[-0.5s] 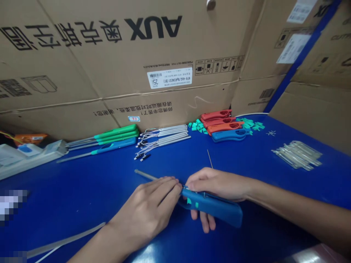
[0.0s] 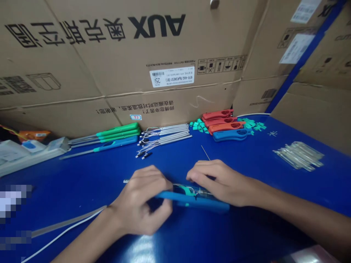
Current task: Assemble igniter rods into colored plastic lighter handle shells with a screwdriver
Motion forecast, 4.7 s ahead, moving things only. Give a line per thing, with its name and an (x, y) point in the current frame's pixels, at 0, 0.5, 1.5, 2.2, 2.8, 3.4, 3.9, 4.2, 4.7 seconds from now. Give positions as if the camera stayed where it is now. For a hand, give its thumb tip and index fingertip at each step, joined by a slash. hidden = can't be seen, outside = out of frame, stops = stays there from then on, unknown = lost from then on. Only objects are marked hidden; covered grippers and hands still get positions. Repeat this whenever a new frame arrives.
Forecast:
blue handle shell half with green switch: (192, 201) (189, 166) (187, 171) stops
metal igniter rod with wires: (127, 181) (148, 183) (159, 178) (157, 174) (132, 186) (133, 193) (171, 199) (174, 196) (163, 203)
clear gas tank: (205, 193) (212, 196) (204, 190) (203, 175) (199, 187) (201, 188) (214, 161) (256, 155) hidden
left hand: (168, 194)/(174, 201) (173, 174)/(174, 174) (167, 181)/(172, 180) (160, 178)/(162, 176) (181, 188)/(184, 189) (180, 191)/(183, 199) (176, 184)/(178, 188) (180, 192)/(182, 190) (170, 205)/(165, 212)
right hand: (190, 176)/(189, 189) (197, 172)/(191, 162) (192, 213)/(191, 193) (193, 187)/(188, 172) (187, 207)/(183, 188) (188, 209)/(189, 199) (200, 169)/(202, 165) (240, 156)/(246, 154) (241, 156)/(240, 154)

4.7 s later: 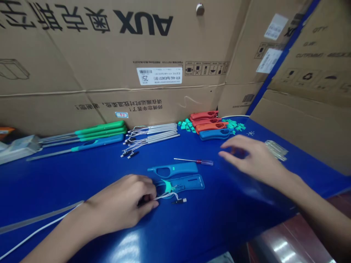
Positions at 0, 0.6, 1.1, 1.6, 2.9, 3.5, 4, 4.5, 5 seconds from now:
blue handle shell half with green switch: (174, 169) (174, 169) (174, 169) (174, 169) (178, 184) (179, 187) (178, 187) (176, 184) (175, 183)
plain blue handle shell half: (182, 183) (182, 183) (182, 183) (182, 183) (182, 183) (177, 192) (176, 192) (174, 189) (173, 187)
metal igniter rod with wires: (148, 201) (142, 210) (145, 202) (139, 178) (115, 174) (102, 178) stops
green plastic trigger: (168, 187) (168, 187) (165, 187) (238, 123) hidden hidden hidden hidden hidden
left hand: (155, 202)/(150, 210) (157, 206)/(154, 214) (163, 202)/(160, 209) (156, 173)/(153, 180) (145, 168)/(146, 166) (152, 195)/(150, 180) (149, 192)/(148, 189) stops
right hand: (222, 153)/(221, 152) (176, 180)/(173, 181) (173, 181)/(169, 186) (237, 121)/(237, 122) (196, 193)/(188, 181) (194, 196)/(186, 183) (191, 196)/(182, 187) (188, 191)/(179, 185) (187, 188)/(177, 182)

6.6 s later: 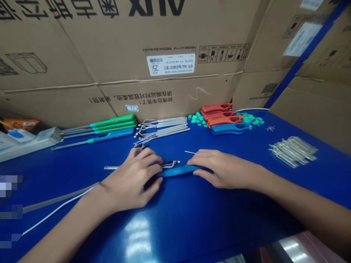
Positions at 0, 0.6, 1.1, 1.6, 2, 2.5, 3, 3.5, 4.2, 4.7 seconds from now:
blue handle shell half with green switch: (181, 169) (179, 160) (180, 159) (177, 176) (211, 152) (248, 156) (230, 139) (228, 137) (232, 137) (232, 137)
plain blue handle shell half: (181, 174) (179, 165) (180, 164) (178, 179) (211, 156) (250, 160) (230, 143) (228, 140) (232, 140) (232, 140)
metal igniter rod with wires: (116, 168) (116, 168) (116, 168) (116, 168) (116, 168) (116, 168) (116, 168) (132, 168) (160, 163) (146, 143)
left hand: (164, 179)/(164, 175) (161, 169)/(161, 168) (165, 171)/(169, 160) (174, 183)/(181, 178) (166, 169)/(165, 152) (170, 173)/(171, 165) (168, 173)/(170, 168) (155, 173)/(157, 159) (157, 164)/(159, 167) (157, 148)/(159, 145)
right hand: (194, 174)/(189, 172) (194, 166)/(191, 163) (194, 162)/(190, 155) (184, 181)/(180, 173) (213, 157)/(214, 149) (257, 155)/(256, 151) (237, 141)/(239, 143) (235, 139)/(238, 140) (171, 164)/(171, 161) (167, 152)/(165, 148)

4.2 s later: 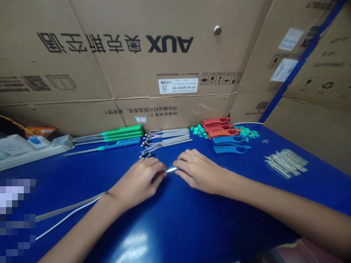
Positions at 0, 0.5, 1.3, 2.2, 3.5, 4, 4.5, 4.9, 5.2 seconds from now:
metal igniter rod with wires: (170, 170) (157, 152) (167, 144) (166, 147) (178, 145) stops
assembled blue lighter: (114, 145) (114, 145) (116, 146) (128, 137) (220, 233) (258, 203) (289, 179) (213, 174) (192, 188)
left hand: (164, 172)/(165, 174) (166, 157)/(167, 154) (114, 148)/(115, 147) (124, 142)/(125, 142) unknown
right hand: (178, 172)/(177, 169) (174, 161)/(172, 157) (180, 143)/(179, 145) (183, 148)/(179, 150) (247, 250)/(242, 245) unknown

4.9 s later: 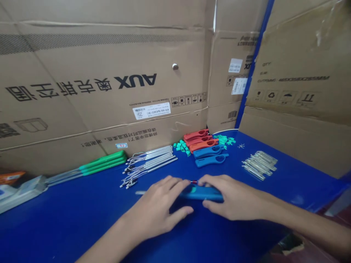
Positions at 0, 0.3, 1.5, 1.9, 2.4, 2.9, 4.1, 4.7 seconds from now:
assembled blue lighter: (193, 192) (175, 211) (154, 216) (155, 217) (152, 220) (155, 217) stops
small screwdriver with purple-red handle: (194, 182) (189, 181) (181, 178) (173, 183) (169, 185) (163, 189) (164, 186) (167, 183)
left hand: (188, 207)/(191, 186) (171, 213)/(173, 211) (165, 218)/(164, 209) (166, 219)/(165, 205) (167, 210)/(167, 191) (172, 198)/(162, 194) (171, 192)/(172, 179) (169, 191)/(167, 179)
right hand: (207, 202)/(200, 188) (182, 182)/(182, 182) (166, 188)/(171, 196) (161, 196)/(169, 203) (164, 200)/(167, 206) (165, 202)/(166, 207) (170, 200)/(164, 210) (168, 197)/(170, 205)

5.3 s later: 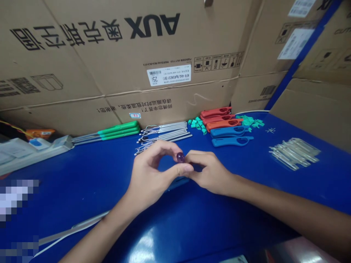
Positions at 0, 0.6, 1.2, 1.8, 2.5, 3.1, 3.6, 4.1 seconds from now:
assembled blue lighter: (174, 183) (174, 183) (176, 177) (175, 175) (151, 194) (151, 193) (150, 194) (181, 188)
small screwdriver with purple-red handle: (181, 159) (176, 158) (185, 154) (184, 157) (190, 142) (188, 146) (190, 143) (190, 149)
left hand: (191, 169)/(182, 155) (184, 165)/(187, 147) (183, 177)/(183, 167) (187, 176)/(185, 175) (187, 173)/(183, 175) (188, 170)/(184, 174) (190, 176)/(184, 179) (187, 177)/(183, 179)
right hand: (179, 170)/(183, 173) (183, 168)/(177, 174) (186, 166)/(180, 165) (183, 168)/(184, 157) (192, 157)/(189, 147) (193, 162)/(186, 150) (193, 156)/(189, 146) (192, 158)/(190, 154)

